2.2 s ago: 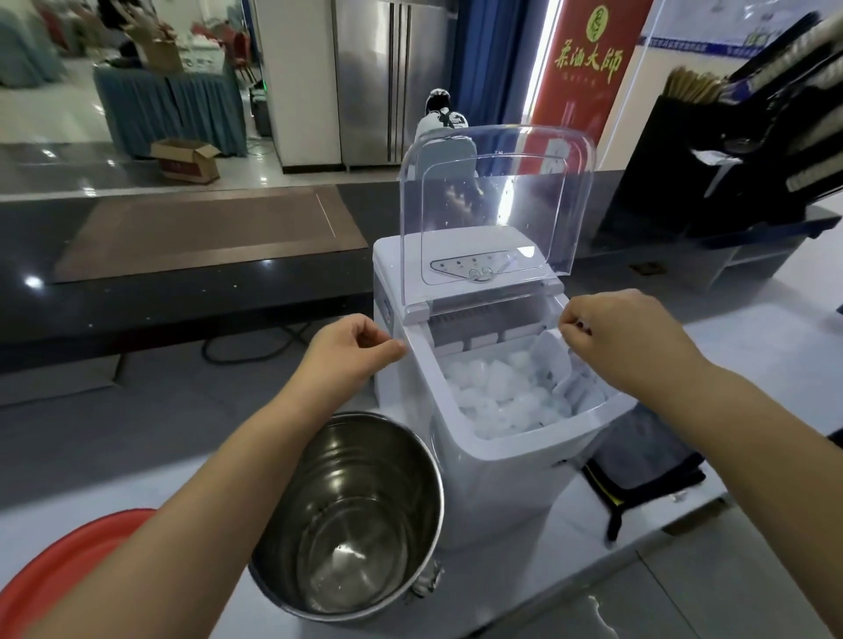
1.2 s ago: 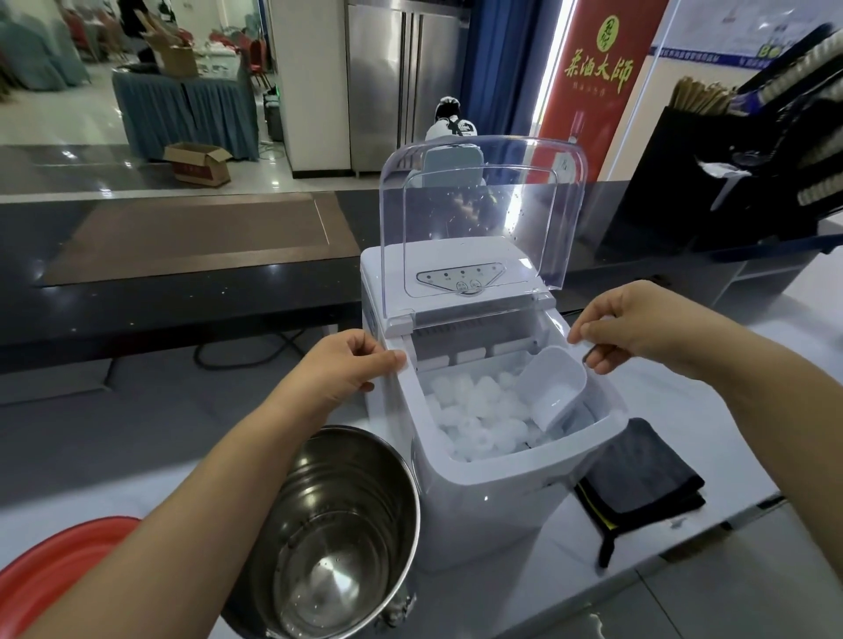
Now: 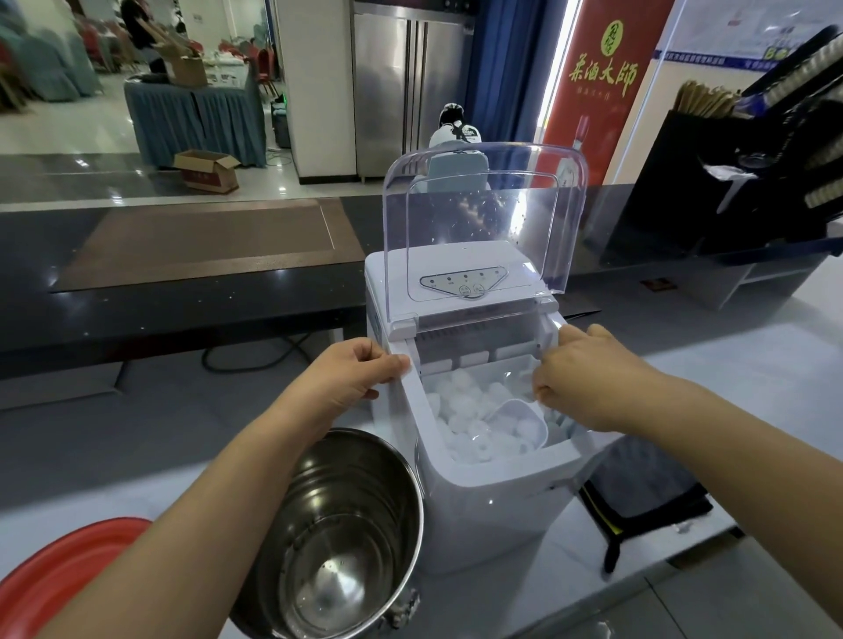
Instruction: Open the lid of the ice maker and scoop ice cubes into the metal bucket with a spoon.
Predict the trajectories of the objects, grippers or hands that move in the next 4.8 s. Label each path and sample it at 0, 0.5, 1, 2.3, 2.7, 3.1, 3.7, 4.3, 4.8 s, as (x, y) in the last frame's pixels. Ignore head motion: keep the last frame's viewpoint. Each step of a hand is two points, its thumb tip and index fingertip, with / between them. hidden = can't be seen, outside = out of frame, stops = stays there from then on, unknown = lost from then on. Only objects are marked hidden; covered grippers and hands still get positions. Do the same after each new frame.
white plastic ice scoop: (519, 424) (517, 422) (509, 431) (496, 388) (494, 373) (420, 387) (297, 490) (297, 537) (303, 495)
left hand: (408, 357)/(392, 369) (406, 357)/(393, 368) (406, 358)/(391, 368) (401, 355)/(388, 376) (373, 371)/(371, 381) (314, 375)/(317, 373) (224, 423)/(223, 427) (227, 430)/(225, 435) (269, 400)/(271, 404)
right hand: (544, 385)/(560, 407) (530, 394)/(544, 409) (513, 406)/(542, 415) (525, 365)/(535, 390) (527, 360)/(544, 384) (457, 368)/(473, 406) (362, 481)/(354, 523) (333, 505)/(339, 495) (339, 456)/(368, 467)

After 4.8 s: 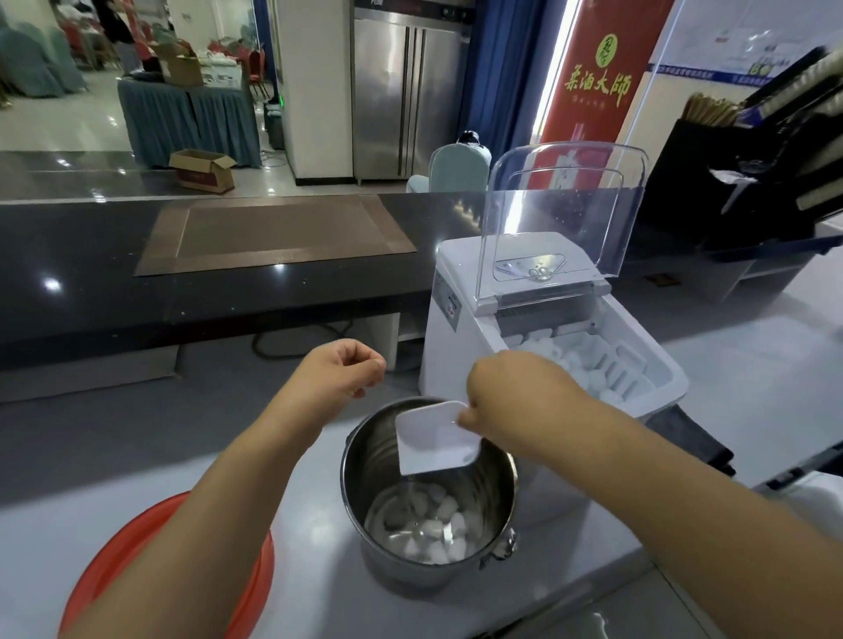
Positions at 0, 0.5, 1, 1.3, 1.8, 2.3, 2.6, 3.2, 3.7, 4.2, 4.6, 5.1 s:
white plastic ice scoop: (437, 436) (574, 320) (615, 342) (606, 341) (597, 361) (582, 367) (580, 368) (574, 392) (575, 373) (571, 357) (568, 347) (465, 388)
left hand: (382, 364)/(385, 368) (458, 344)/(458, 352) (494, 333)/(481, 344) (491, 333)/(480, 342) (491, 335)/(481, 343) (491, 334)/(483, 342) (492, 333)/(484, 342) (491, 333)/(484, 342) (492, 333)/(487, 344) (492, 333)/(487, 346) (475, 334)/(473, 350) (392, 346)/(395, 361)
right hand: (462, 405)/(498, 410) (610, 309)/(635, 337) (659, 315)/(636, 311) (644, 312)/(615, 309) (593, 327)/(601, 327) (582, 338)/(605, 344) (578, 339)/(601, 344) (573, 367)/(599, 369) (582, 342)/(604, 355) (594, 335)/(614, 357) (597, 330)/(613, 355) (504, 369)/(517, 398)

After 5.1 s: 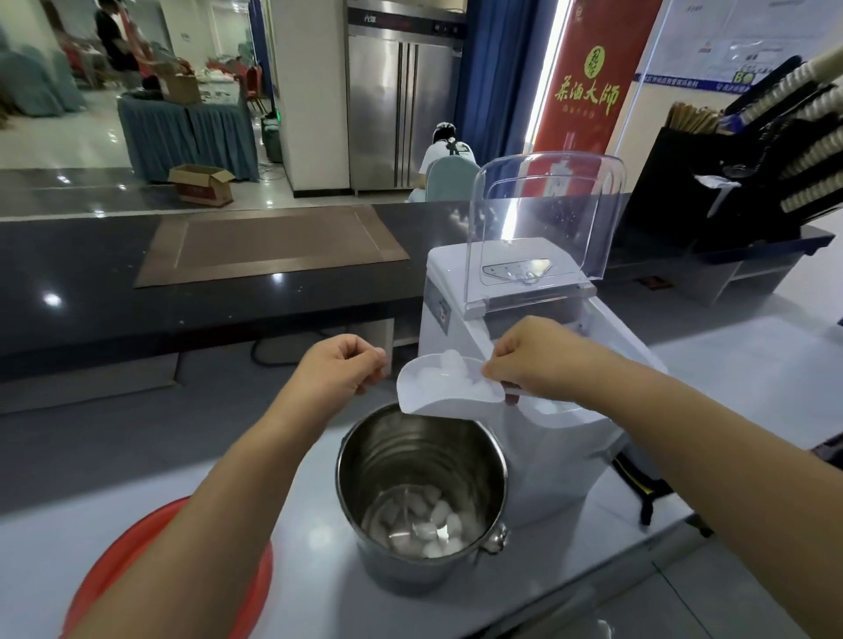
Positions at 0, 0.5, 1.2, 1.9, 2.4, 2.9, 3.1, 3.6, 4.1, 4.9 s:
white plastic ice scoop: (452, 387) (397, 477) (416, 463) (575, 335) (570, 362) (563, 348) (554, 355) (553, 359) (571, 363) (556, 388)
left hand: (382, 349)/(385, 363) (356, 382)/(357, 395) (372, 373)/(375, 386) (457, 343)/(450, 354) (479, 332)/(465, 341) stops
right hand: (488, 368)/(501, 395) (443, 443)/(442, 455) (441, 425)/(446, 425) (605, 311)/(621, 327) (582, 322)/(584, 324) (564, 308)/(573, 312) (549, 318)/(558, 322) (546, 322)/(551, 327) (560, 327)/(583, 328) (554, 362)/(580, 366)

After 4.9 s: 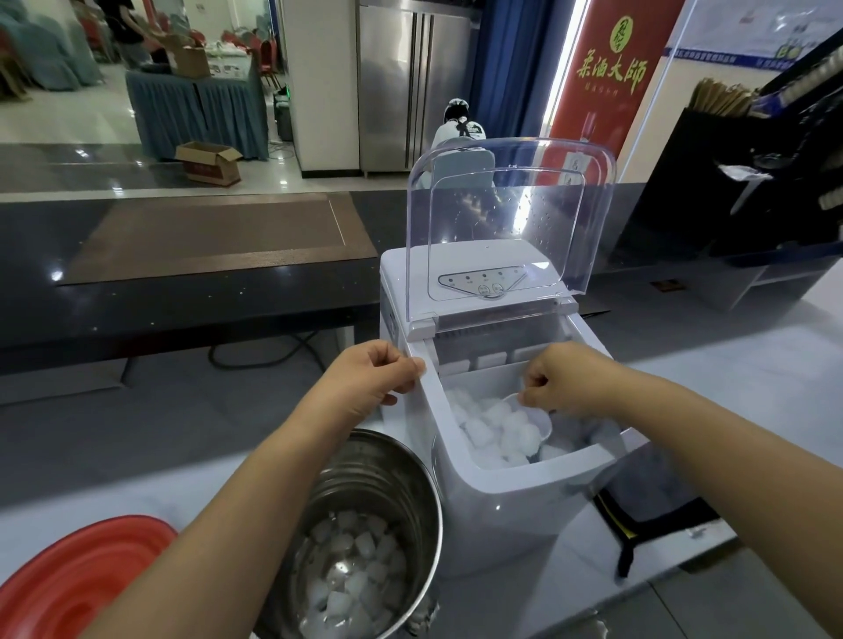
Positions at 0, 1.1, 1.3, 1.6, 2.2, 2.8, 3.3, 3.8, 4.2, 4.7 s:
white plastic ice scoop: (519, 427) (521, 399) (525, 399) (485, 395) (337, 518) (342, 509) (494, 380) (541, 385) (504, 410) (503, 412)
left hand: (422, 360)/(411, 372) (420, 361)/(413, 376) (415, 357)/(409, 378) (371, 355)/(373, 372) (269, 389)/(270, 412) (269, 398)/(271, 419) (354, 382)/(353, 399) (416, 363)/(406, 378) (423, 361)/(409, 374) (424, 360)/(410, 373)
right hand: (520, 394)/(547, 403) (555, 378)/(578, 400) (557, 375)/(585, 403) (515, 365)/(547, 403) (382, 458)/(398, 478) (373, 440)/(390, 457) (532, 338)/(556, 371) (571, 388)/(599, 383) (506, 368)/(525, 378) (511, 376)/(536, 389)

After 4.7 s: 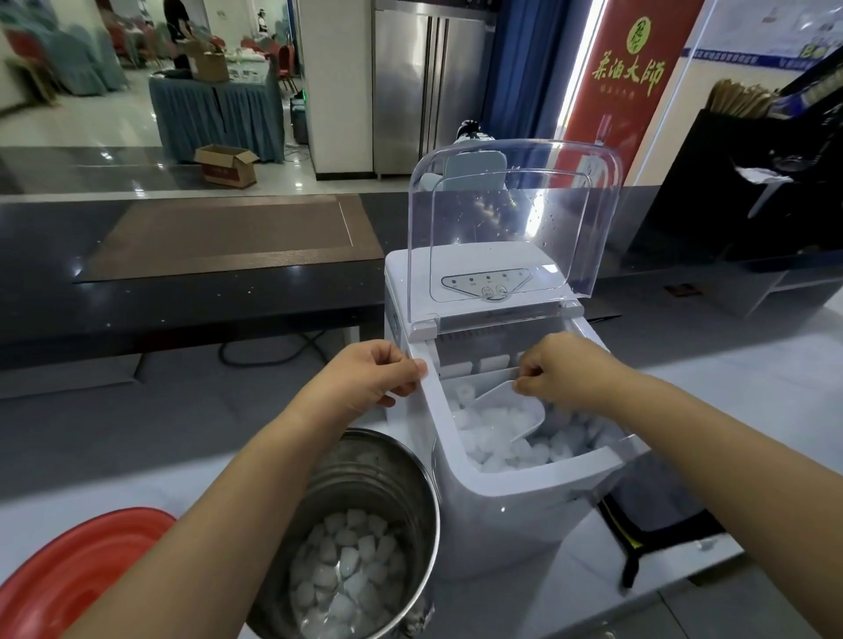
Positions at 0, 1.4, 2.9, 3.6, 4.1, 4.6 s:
white plastic ice scoop: (504, 415) (517, 401) (316, 529) (394, 437) (548, 382) (520, 414)
left hand: (425, 361)/(410, 374) (417, 368)/(413, 387) (250, 410)/(245, 431) (351, 377)/(350, 392) (421, 368)/(406, 384) (427, 366)/(411, 376)
right hand: (513, 379)/(537, 392) (542, 375)/(566, 402) (353, 490)/(355, 483) (424, 397)/(449, 420) (571, 339)/(592, 353) (519, 363)/(532, 368)

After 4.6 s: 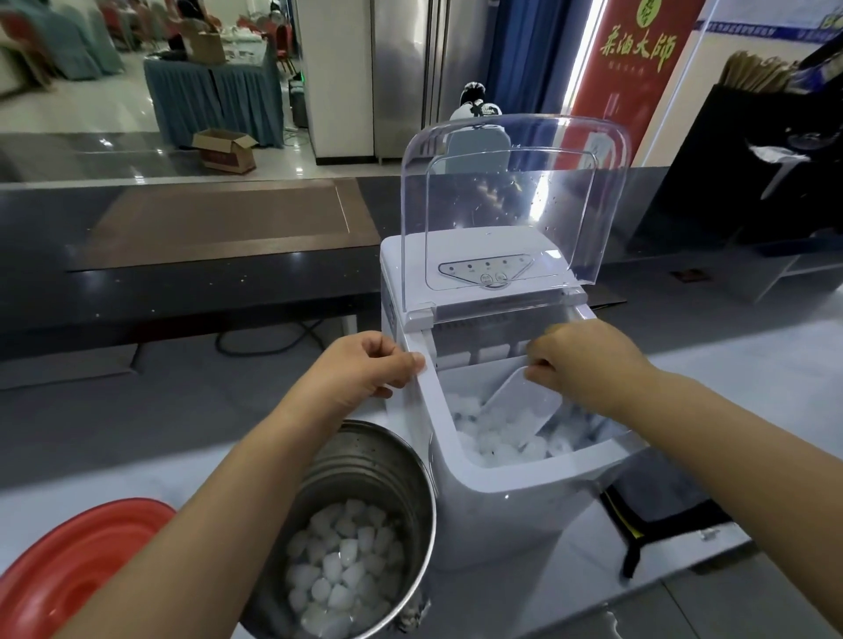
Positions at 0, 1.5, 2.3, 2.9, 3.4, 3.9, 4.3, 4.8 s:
white plastic ice scoop: (520, 406) (515, 404) (483, 400) (342, 462) (287, 528) (312, 528) (332, 479) (482, 379)
left hand: (423, 357)/(406, 367) (421, 355)/(407, 370) (368, 358)/(363, 375) (269, 382)/(261, 402) (242, 392)/(237, 410) (251, 393)/(245, 412) (299, 375)/(301, 391) (367, 365)/(361, 380)
right hand: (519, 353)/(533, 358) (540, 372)/(560, 392) (513, 376)/(537, 404) (405, 448)/(405, 487) (343, 496)/(347, 519) (346, 484)/(360, 482) (365, 441)/(389, 463) (525, 357)/(548, 394)

